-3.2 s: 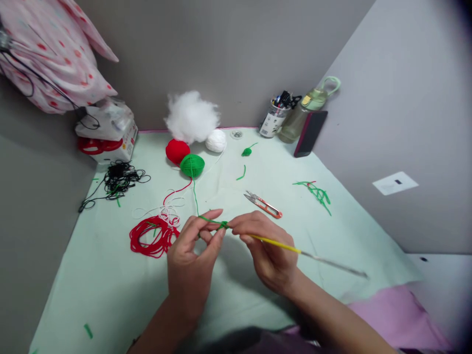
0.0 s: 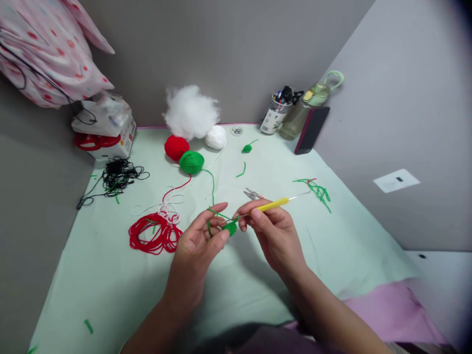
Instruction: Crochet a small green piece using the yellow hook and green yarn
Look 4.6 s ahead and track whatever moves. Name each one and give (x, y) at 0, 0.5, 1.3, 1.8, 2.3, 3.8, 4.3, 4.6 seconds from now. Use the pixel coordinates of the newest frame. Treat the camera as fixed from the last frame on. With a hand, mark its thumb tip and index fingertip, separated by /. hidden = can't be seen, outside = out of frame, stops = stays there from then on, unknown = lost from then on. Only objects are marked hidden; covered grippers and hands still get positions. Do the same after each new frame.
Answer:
yellow-handled crochet hook: (271, 206) (280, 208) (283, 222) (271, 212) (272, 211) (281, 212) (273, 224) (283, 220)
right hand: (251, 211)/(242, 215) (256, 213)/(245, 220) (256, 224)/(242, 226) (248, 219)/(238, 222) (247, 217)/(240, 217) (255, 218)/(246, 221) (240, 226)/(231, 224) (248, 224)/(238, 221)

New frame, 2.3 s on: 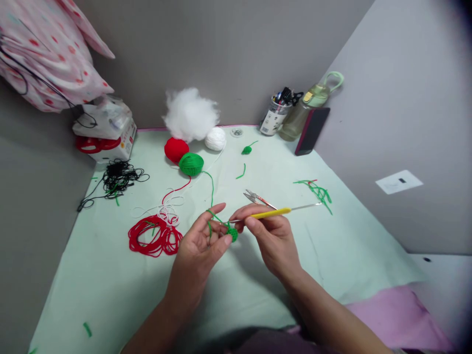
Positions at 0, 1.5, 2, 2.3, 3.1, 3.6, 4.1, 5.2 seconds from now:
yellow-handled crochet hook: (270, 213) (279, 215) (271, 227) (281, 224) (277, 223) (281, 220) (283, 225) (271, 263)
small green crochet piece: (232, 234) (225, 233) (225, 229) (221, 233) (223, 232) (228, 234) (221, 231) (227, 237)
left hand: (233, 230)/(223, 205) (223, 228)/(218, 204) (230, 228)/(223, 207) (227, 226)/(227, 211) stops
right hand: (245, 219)/(237, 220) (252, 221)/(243, 224) (238, 229)/(228, 227) (246, 227)/(235, 225) (247, 227)/(236, 231) (250, 226)/(239, 227) (248, 228)/(238, 226) (239, 239)/(225, 238)

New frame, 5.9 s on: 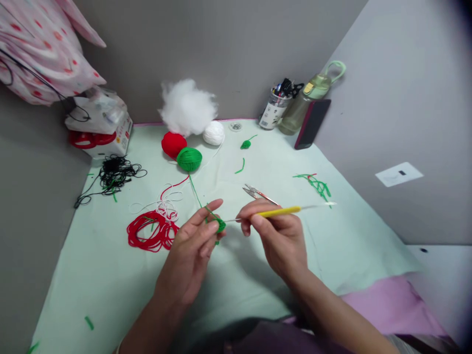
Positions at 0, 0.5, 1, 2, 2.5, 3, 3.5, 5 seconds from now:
yellow-handled crochet hook: (279, 211) (271, 204) (254, 277) (271, 207) (254, 266) (265, 224) (263, 216) (267, 226)
left hand: (223, 220)/(222, 204) (225, 227)/(222, 207) (232, 230)/(222, 204) (227, 226)/(224, 207) (228, 229)/(216, 205) (226, 225)/(218, 202) (226, 226)/(225, 208) (223, 229)/(213, 206)
right hand: (247, 218)/(236, 218) (249, 212)/(238, 221) (234, 240)/(220, 237) (244, 214)/(235, 217) (234, 238)/(218, 236) (234, 227)/(221, 226) (239, 218)/(231, 222) (243, 228)/(229, 234)

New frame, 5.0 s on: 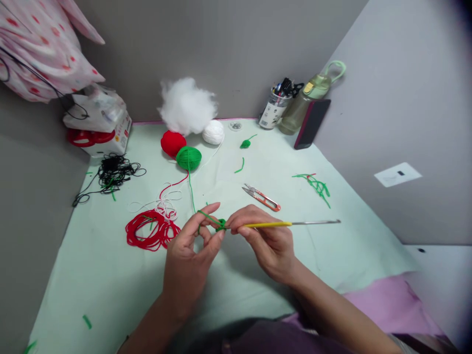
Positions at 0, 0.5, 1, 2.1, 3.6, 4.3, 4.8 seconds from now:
yellow-handled crochet hook: (268, 225) (279, 233) (267, 228) (270, 234) (267, 202) (276, 218) (282, 218)
left hand: (223, 228)/(213, 204) (222, 225)/(222, 204) (226, 226)/(219, 205) (223, 230)/(218, 210) (224, 228)/(222, 209) (220, 224)/(219, 205) (222, 222)/(223, 207)
right hand: (243, 227)/(229, 233) (245, 230)/(233, 228) (235, 228)/(222, 226) (241, 234)/(226, 232) (251, 209)/(238, 218) (246, 223)/(234, 224) (247, 223)/(234, 222)

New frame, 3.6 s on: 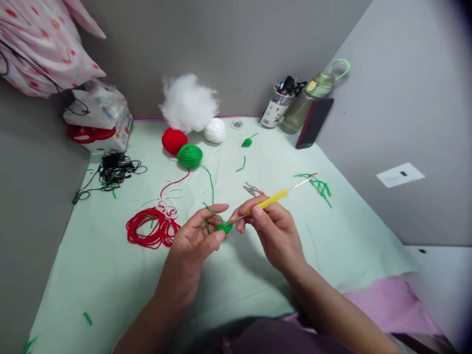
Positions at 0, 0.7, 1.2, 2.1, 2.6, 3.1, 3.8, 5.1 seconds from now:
yellow-handled crochet hook: (269, 201) (279, 217) (285, 218) (275, 248) (268, 200) (273, 214) (287, 225) (277, 212)
right hand: (253, 208)/(240, 216) (248, 222)/(236, 223) (249, 222)/(236, 220) (244, 234)/(231, 234) (253, 204)/(241, 215) (246, 219)/(234, 228) (252, 226)/(238, 227) (250, 220)/(238, 225)

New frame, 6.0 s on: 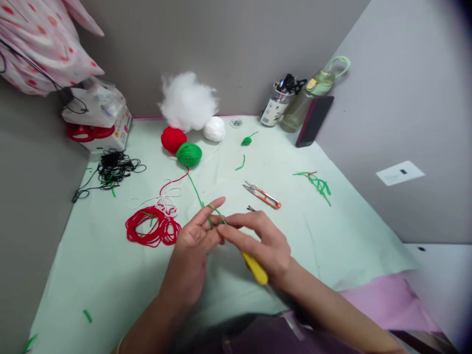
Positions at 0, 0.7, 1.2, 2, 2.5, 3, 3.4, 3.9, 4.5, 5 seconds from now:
yellow-handled crochet hook: (254, 266) (269, 199) (265, 256) (269, 213) (275, 206) (279, 214) (254, 260) (265, 198) (246, 269) (269, 203)
small green crochet piece: (223, 223) (223, 229) (225, 229) (228, 228) (223, 228) (221, 228) (223, 236) (227, 226) stops
left hand: (227, 223)/(223, 201) (227, 227)/(222, 206) (225, 223)/(225, 203) (228, 223)/(224, 207) (227, 228)/(222, 211) (222, 223)/(221, 204) (224, 218)/(225, 204) (225, 224)/(223, 205) (226, 223)/(220, 203) (225, 222)/(220, 200)
right hand: (235, 235)/(219, 230) (250, 209)/(239, 218) (239, 233)/(223, 230) (244, 218)/(234, 219) (250, 213)/(236, 219) (248, 219)/(235, 219) (235, 232)/(219, 228) (246, 205)/(235, 214) (230, 239)/(212, 239) (245, 209)/(233, 213)

